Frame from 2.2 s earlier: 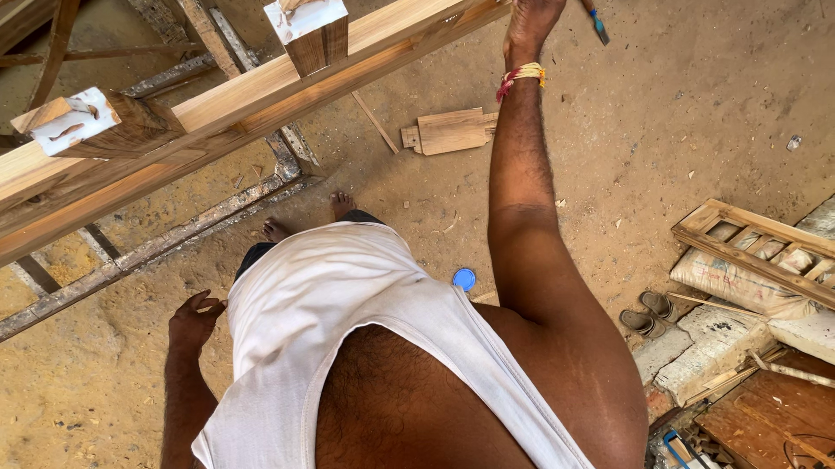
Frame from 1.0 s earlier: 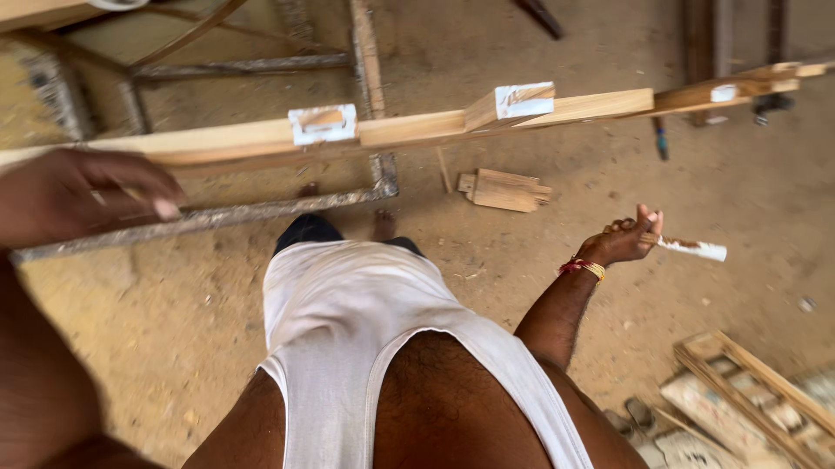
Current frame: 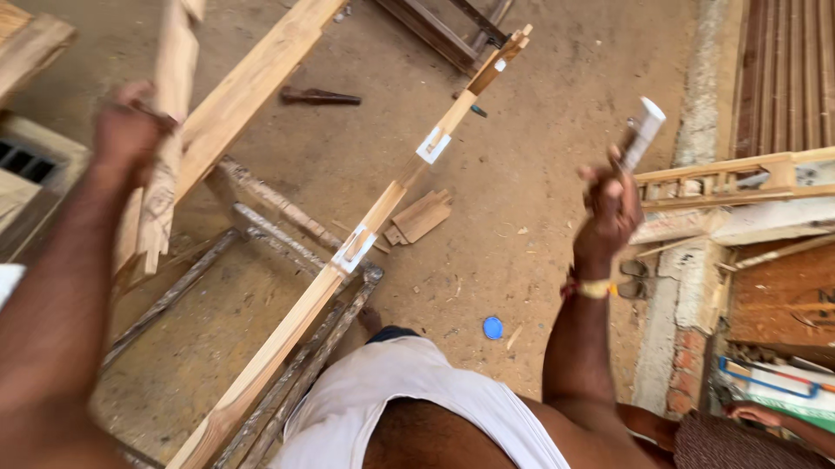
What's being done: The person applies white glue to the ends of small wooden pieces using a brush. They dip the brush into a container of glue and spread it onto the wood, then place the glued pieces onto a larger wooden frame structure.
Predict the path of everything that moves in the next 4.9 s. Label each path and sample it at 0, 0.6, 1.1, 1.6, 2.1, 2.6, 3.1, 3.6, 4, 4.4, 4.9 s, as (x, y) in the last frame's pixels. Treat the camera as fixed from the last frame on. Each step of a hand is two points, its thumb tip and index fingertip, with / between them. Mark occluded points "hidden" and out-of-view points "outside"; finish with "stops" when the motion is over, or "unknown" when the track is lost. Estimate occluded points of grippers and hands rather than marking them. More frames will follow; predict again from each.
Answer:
flat wooden glue spreader stick: (634, 146) (327, 180) (84, 208) (74, 156) (114, 122) (65, 170) (224, 434) (281, 426) (282, 424) (266, 442) (260, 431)
short notched wooden rail: (170, 117) outside outside outside outside outside outside outside outside outside outside
left hand: (168, 124)/(149, 93) outside outside outside outside (304, 466)/outside outside outside outside outside outside

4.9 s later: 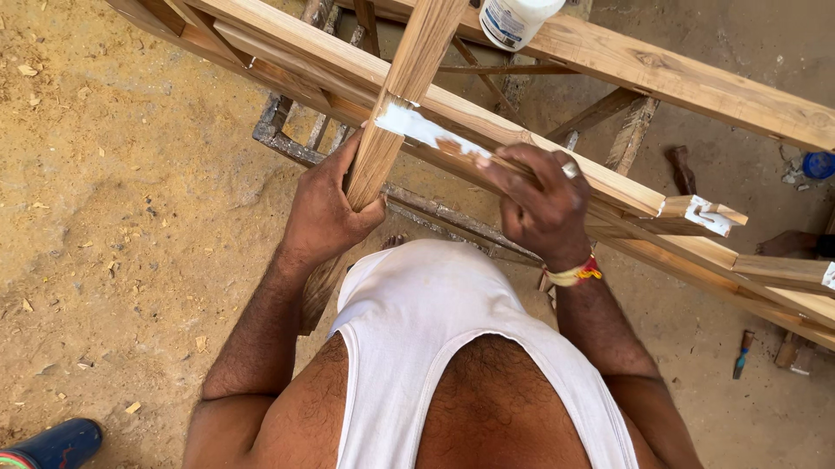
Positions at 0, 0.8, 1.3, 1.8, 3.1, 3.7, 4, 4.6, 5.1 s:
flat wooden glue spreader stick: (454, 147) (462, 126) (462, 142) (468, 123) (478, 178) (461, 164) (458, 175) (470, 146) (467, 151)
short notched wooden rail: (395, 117) (403, 109) (405, 110) (410, 116) (393, 135) (407, 138) (403, 133) (405, 120) (407, 117)
left hand: (377, 200)/(367, 121) (389, 197)/(376, 122) (387, 197)/(375, 124) (392, 202)/(391, 148) (373, 208)/(376, 141) (379, 207)/(382, 132) (378, 203)/(381, 130) (381, 198)/(379, 126) (382, 197)/(379, 122)
right hand: (510, 172)/(483, 161) (475, 151)/(466, 146) (505, 171)/(488, 155) (498, 157)/(493, 124) (517, 200)/(503, 185) (483, 180)/(469, 163) (485, 187)/(471, 172) (499, 172)/(490, 158) (507, 183)/(485, 163)

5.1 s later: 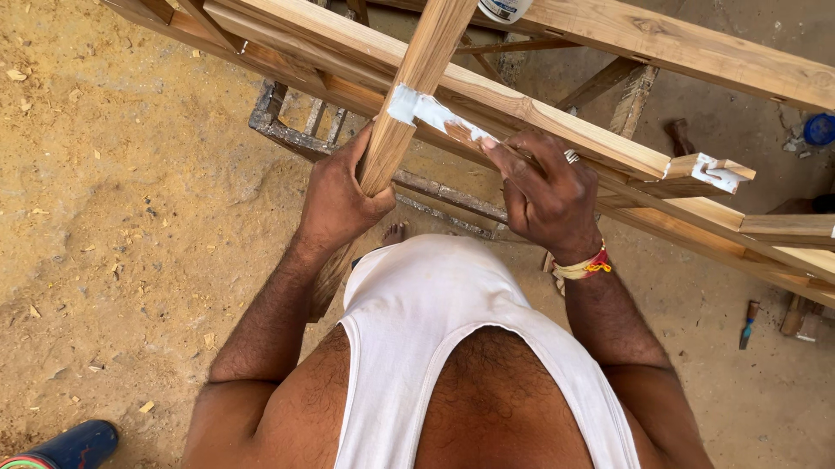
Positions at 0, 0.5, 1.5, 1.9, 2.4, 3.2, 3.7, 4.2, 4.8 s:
flat wooden glue spreader stick: (467, 134) (468, 136) (460, 122) (535, 114) (513, 108) (532, 110) (518, 51) (534, 102) (513, 99)
short notched wooden rail: (403, 104) (401, 94) (405, 88) (373, 147) (369, 166) (367, 161) (370, 158) (360, 152) (355, 148)
left hand: (387, 189)/(375, 113) (387, 181)/(379, 108) (390, 177)/(383, 120) (367, 200)/(365, 163) (359, 209)/(355, 175) (355, 207)/(353, 168) (357, 208)/(353, 166) (352, 204)/(343, 159) (343, 196)/(335, 157)
right hand: (513, 163)/(487, 144) (490, 160)/(466, 144) (480, 140)/(465, 137) (575, 147)/(563, 118) (550, 142)/(539, 117) (579, 144)/(566, 128) (548, 108)/(538, 87) (555, 136)/(550, 125) (546, 137)/(537, 124)

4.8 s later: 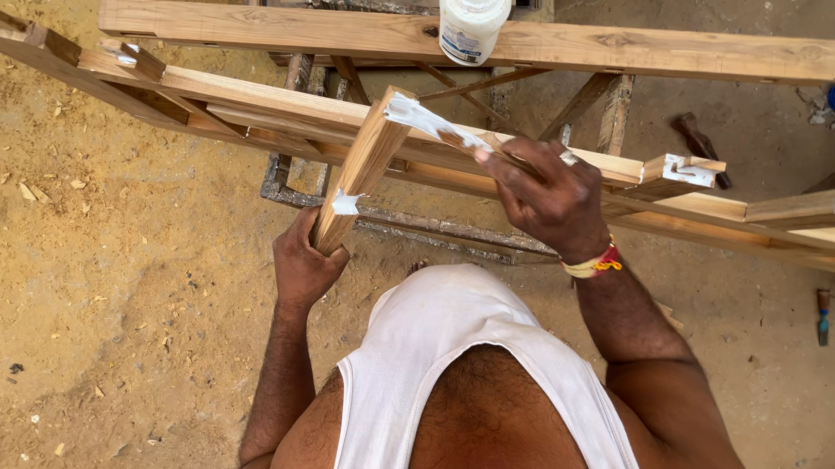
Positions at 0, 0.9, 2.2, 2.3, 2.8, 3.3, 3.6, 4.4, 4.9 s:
flat wooden glue spreader stick: (457, 137) (453, 159) (456, 175) (451, 174) (445, 182) (443, 175) (452, 182) (502, 192) (477, 222)
short notched wooden rail: (344, 203) (315, 196) (273, 192) (268, 188) (272, 188) (274, 180) (277, 178) (268, 155) (281, 225)
left hand: (341, 247)/(328, 214) (289, 195)/(289, 168) (248, 166)/(234, 164) (238, 165)/(229, 159) (244, 162)/(229, 154) (255, 159)/(231, 152) (250, 156)/(234, 148) (245, 148)/(228, 139) (272, 179)/(264, 145)
right hand: (498, 162)/(480, 154) (475, 182)/(469, 167) (480, 221)/(476, 184) (467, 226)/(467, 183) (466, 228)/(459, 184) (456, 226)/(451, 180) (478, 237)/(467, 190) (535, 240)/(515, 199) (522, 248)/(497, 224)

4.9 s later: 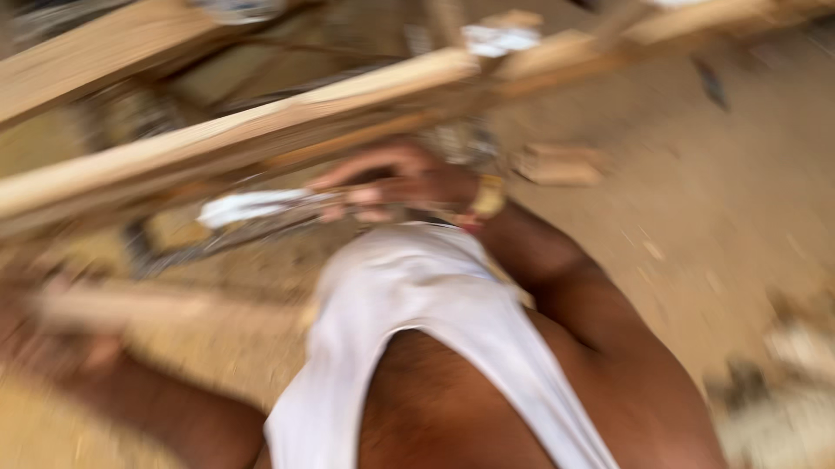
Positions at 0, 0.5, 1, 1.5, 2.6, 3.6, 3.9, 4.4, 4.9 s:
flat wooden glue spreader stick: (294, 202) (281, 192) (210, 297) (305, 230) (231, 230) (246, 208) (248, 203) (184, 208) (182, 173)
short notched wooden rail: (144, 310) (160, 341) (137, 274) (114, 204) (109, 153) (105, 163) (124, 161) (104, 150) (77, 147)
left hand: (86, 281)/(52, 252) (192, 345)/(198, 333) (216, 313)/(220, 298) (202, 170)/(200, 155) (68, 145)/(34, 103) (57, 127)/(70, 134) (59, 123)/(75, 115) (62, 118)/(71, 117) (41, 117)/(51, 122)
right hand: (359, 197)/(322, 185) (343, 194)/(308, 183) (278, 267)/(238, 266) (350, 217)/(330, 213) (271, 213)/(244, 229) (283, 176)/(265, 195) (284, 174)/(258, 195) (220, 181)/(199, 212) (229, 165)/(213, 191)

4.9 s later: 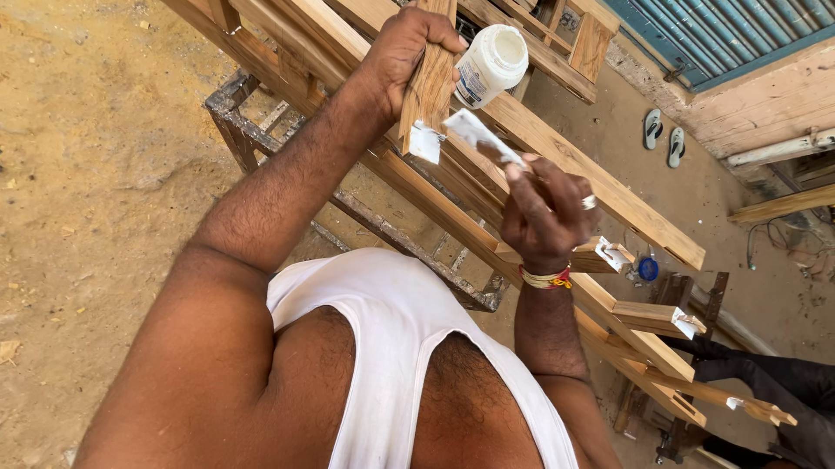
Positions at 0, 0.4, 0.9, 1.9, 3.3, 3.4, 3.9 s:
flat wooden glue spreader stick: (496, 147) (519, 163) (545, 183) (451, 188) (439, 207) (442, 212) (506, 226)
short notched wooden rail: (436, 55) (437, 54) (426, 52) (446, 55) (471, 95) (470, 96) (472, 89)
left hand: (460, 36)/(456, 42) (460, 26)/(457, 32) outside/(469, 9) outside/(479, 1) (471, 7)/(487, 41) (470, 10)/(484, 44) (465, 6)/(487, 37)
right hand: (512, 174)/(502, 172) (528, 182)/(524, 180) (527, 208)/(549, 202) (456, 215)/(467, 203) (460, 213)/(453, 206) (464, 219)/(459, 215) (521, 233)/(539, 224)

